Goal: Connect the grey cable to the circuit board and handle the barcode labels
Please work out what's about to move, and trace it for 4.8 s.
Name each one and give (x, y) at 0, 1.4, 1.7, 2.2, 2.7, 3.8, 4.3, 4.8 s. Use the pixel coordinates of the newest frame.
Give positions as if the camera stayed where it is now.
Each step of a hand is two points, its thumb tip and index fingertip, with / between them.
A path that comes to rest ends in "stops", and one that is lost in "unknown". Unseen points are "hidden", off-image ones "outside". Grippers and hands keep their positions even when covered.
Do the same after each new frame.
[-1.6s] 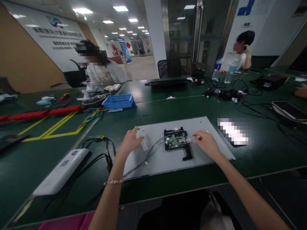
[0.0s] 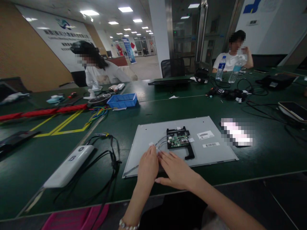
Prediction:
long white tape strip: (152, 146) (158, 150) (153, 144) (146, 143) (145, 144) (145, 147) stops
short white label strip: (191, 140) (192, 138) (191, 139) (200, 133) (204, 129) (209, 132) stops
small white tape piece: (178, 128) (178, 128) (178, 128) (178, 128) (178, 128) (179, 127) (181, 123) (193, 123)
left hand: (154, 155)/(156, 147) (164, 156)/(164, 150) (162, 156)/(162, 150) (148, 151)/(152, 146) (148, 155)/(152, 151) (171, 132)/(171, 126) (171, 132)/(169, 125) (171, 131)/(167, 123)
right hand: (156, 182)/(157, 157) (193, 136)/(192, 134) (192, 142)/(191, 138) (202, 131)/(201, 131) (204, 128)/(202, 129) (183, 129)/(178, 125) (182, 123)/(180, 125) (197, 124)/(192, 123)

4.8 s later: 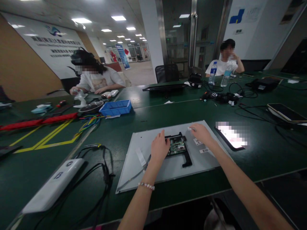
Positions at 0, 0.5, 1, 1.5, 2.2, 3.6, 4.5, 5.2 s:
long white tape strip: (141, 157) (140, 158) (139, 159) (139, 160) hidden (145, 149) stops
small white tape piece: (189, 129) (190, 128) (190, 128) (190, 128) (190, 128) (189, 127) (169, 133) (169, 134)
left hand: (167, 139)/(164, 131) (148, 149)/(142, 139) (143, 153)/(142, 145) (138, 152)/(141, 149) (153, 139)/(153, 132) (168, 158)/(166, 134) stops
right hand: (194, 130)/(189, 128) (184, 153)/(179, 131) (186, 154)/(179, 134) (186, 154)/(179, 134) (185, 151)/(179, 132) (190, 129)/(189, 130) (171, 133)/(170, 135) (170, 136)/(169, 138)

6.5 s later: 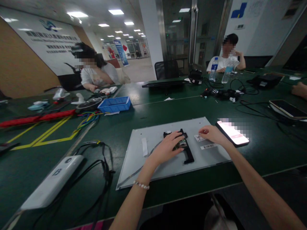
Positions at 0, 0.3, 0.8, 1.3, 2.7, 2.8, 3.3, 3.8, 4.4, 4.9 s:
long white tape strip: (145, 147) (145, 147) (145, 147) (145, 147) (145, 147) (145, 147) (149, 149) (151, 155) stops
short white label strip: (201, 134) (194, 138) (190, 141) (190, 142) stops
left hand: (182, 150)/(186, 138) (184, 151)/(187, 136) (185, 151)/(190, 140) (185, 149)/(191, 139) (144, 142)/(144, 135) (143, 143)/(145, 137) (144, 142)/(144, 143) (144, 150)/(143, 144) (150, 159)/(149, 152) (150, 159)/(149, 151)
right hand: (201, 135)/(199, 134) (195, 138)/(191, 137) (191, 142)/(188, 141) (192, 140)/(189, 141) (196, 138)/(193, 138) (197, 138)/(193, 138) (193, 139)/(188, 138) (155, 187)/(152, 165) (153, 191)/(152, 168) (154, 194)/(152, 171)

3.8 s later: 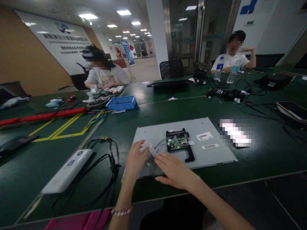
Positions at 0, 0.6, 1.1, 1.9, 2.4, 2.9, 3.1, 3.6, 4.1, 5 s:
long white tape strip: (153, 151) (154, 152) (154, 152) (153, 152) (152, 145) (150, 143) (148, 142) stops
short white label strip: (191, 143) (191, 143) (191, 143) (191, 143) (191, 143) (192, 142) (192, 142) (199, 137) (201, 127) hidden
small white tape piece: (171, 131) (171, 131) (171, 131) (171, 131) (171, 131) (171, 131) (171, 131) (171, 131) (177, 128) (188, 122)
left hand: (148, 147)/(146, 141) (152, 155)/(152, 148) (153, 155)/(152, 148) (155, 159)/(155, 152) (150, 150)/(153, 147) (150, 152)/(153, 151) (149, 152)/(151, 151) (152, 149)/(153, 143) (167, 131)/(168, 128) (166, 135)/(167, 131)
right hand: (157, 181)/(154, 161) (155, 185)/(154, 164) (155, 188)/(154, 167) (166, 171)/(159, 165) (167, 169)/(160, 166) (198, 144)/(193, 138) (195, 144)/(191, 137) (200, 139)/(200, 137) (199, 129)/(197, 127) (189, 125)/(187, 126)

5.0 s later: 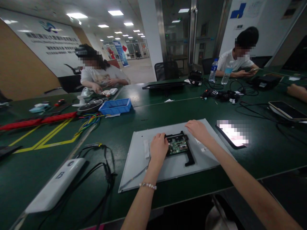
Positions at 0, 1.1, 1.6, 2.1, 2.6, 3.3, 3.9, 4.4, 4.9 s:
small white tape piece: (186, 125) hidden (195, 126) (195, 126) (195, 126) (195, 126) (195, 126) (189, 125) hidden
left hand: (165, 139)/(166, 135) (151, 143)/(146, 134) (149, 142)/(143, 130) (162, 138)/(158, 128) (174, 136)/(171, 128) (174, 139)/(171, 132) (173, 138)/(169, 132) (173, 140)/(166, 131) (173, 140)/(165, 130)
right hand: (188, 128)/(185, 128) (196, 131)/(195, 124) (200, 129)/(198, 125) (192, 135)/(189, 129) (194, 130)/(190, 127) (206, 138)/(202, 137) (195, 129)/(194, 126) (190, 126)/(190, 126) (172, 134)/(173, 136)

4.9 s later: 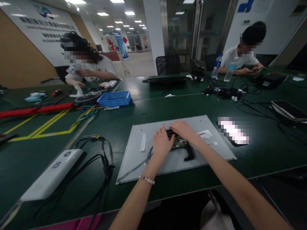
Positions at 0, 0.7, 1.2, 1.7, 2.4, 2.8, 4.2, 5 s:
short white label strip: (208, 133) (208, 133) (208, 133) (208, 133) (205, 133) (191, 138) (191, 140) (191, 141)
left hand: (173, 135)/(164, 125) (173, 135)/(165, 125) (172, 134)/(164, 125) (177, 135)/(178, 129) (180, 138)/(184, 135) (184, 139)/(186, 136) (165, 127)/(168, 123) (144, 134)/(145, 134)
right hand: (172, 129)/(172, 131) (172, 131)/(168, 132) (176, 127)/(171, 126) (207, 132)/(202, 128) (205, 133)/(204, 132) (194, 137)/(193, 136) stops

